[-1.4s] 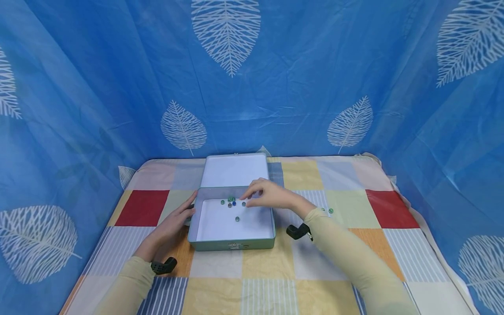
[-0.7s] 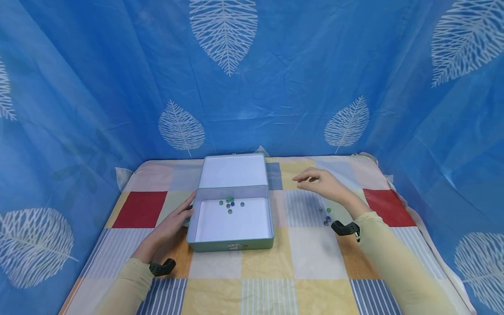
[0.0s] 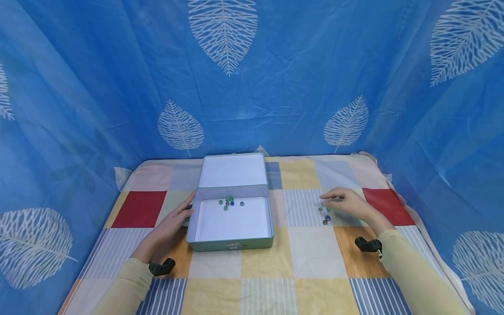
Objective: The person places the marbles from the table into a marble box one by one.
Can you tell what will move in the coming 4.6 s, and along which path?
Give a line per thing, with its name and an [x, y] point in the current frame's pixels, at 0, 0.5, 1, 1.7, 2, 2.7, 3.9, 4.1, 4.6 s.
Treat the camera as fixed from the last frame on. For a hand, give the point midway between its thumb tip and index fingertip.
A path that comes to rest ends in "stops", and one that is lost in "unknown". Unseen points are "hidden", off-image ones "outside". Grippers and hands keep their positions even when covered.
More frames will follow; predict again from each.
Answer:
right hand: [325, 202] [329, 207] stops

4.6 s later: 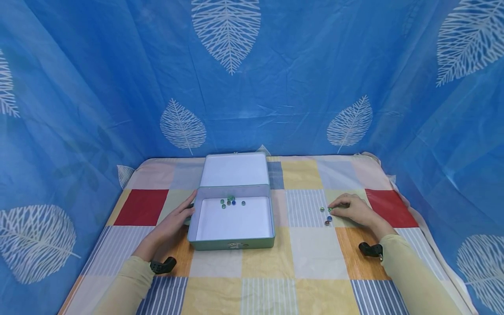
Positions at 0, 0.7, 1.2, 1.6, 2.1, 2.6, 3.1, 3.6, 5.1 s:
light green glass marble: [330, 209] [331, 206] [323, 191] [305, 185] [279, 186] [256, 190] [239, 197] [232, 202] [234, 210]
right hand: [332, 211] [334, 205] [326, 191] [307, 186] [279, 188] [256, 193] [242, 198] [235, 205] [236, 213]

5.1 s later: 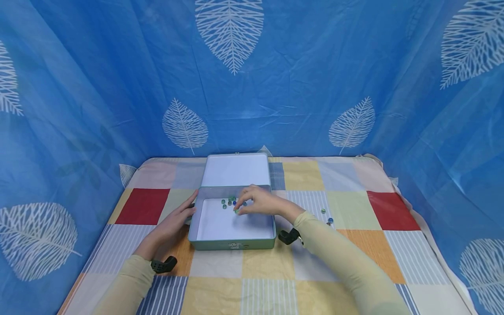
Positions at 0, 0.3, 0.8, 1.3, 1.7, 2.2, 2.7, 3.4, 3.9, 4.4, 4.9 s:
right hand: [237, 213] [239, 209] [267, 193] [296, 190] [316, 201] [323, 208] stops

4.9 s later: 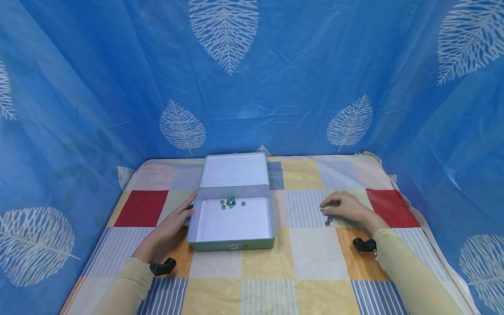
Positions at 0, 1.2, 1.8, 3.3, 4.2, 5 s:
yellow-green glass marble: [322, 209] [322, 208] [322, 208] [321, 209] [318, 195] [290, 191]
right hand: [324, 210] [325, 210] [325, 210] [324, 210] [319, 195] [292, 191]

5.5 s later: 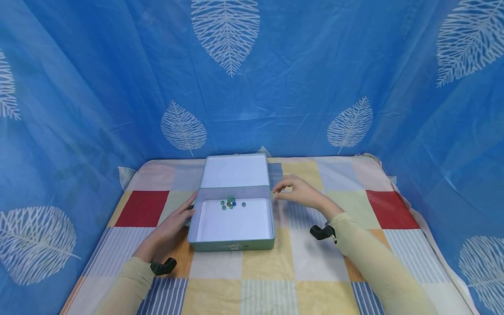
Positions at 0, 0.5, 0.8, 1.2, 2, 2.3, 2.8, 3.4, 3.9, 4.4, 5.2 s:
yellow-green glass marble: [274, 194] [256, 199] [247, 203] [245, 208] [228, 210] stops
right hand: [275, 196] [257, 200] [249, 205] [246, 210] [247, 209] [256, 201] [292, 194] [326, 211] [331, 220] stops

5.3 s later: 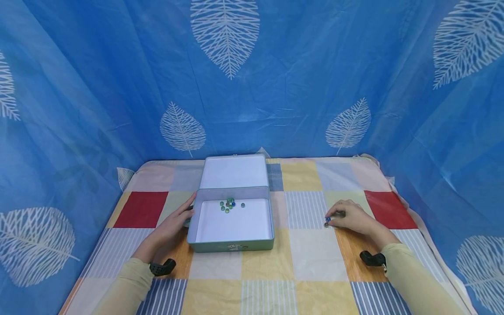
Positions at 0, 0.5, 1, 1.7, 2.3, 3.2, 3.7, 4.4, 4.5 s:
blue glass marble: [328, 220] [326, 216] [305, 198] [260, 201] [247, 207] [238, 213] stops
right hand: [330, 222] [328, 215] [307, 199] [262, 202] [249, 209] [289, 199] [322, 220] [327, 226] [328, 226]

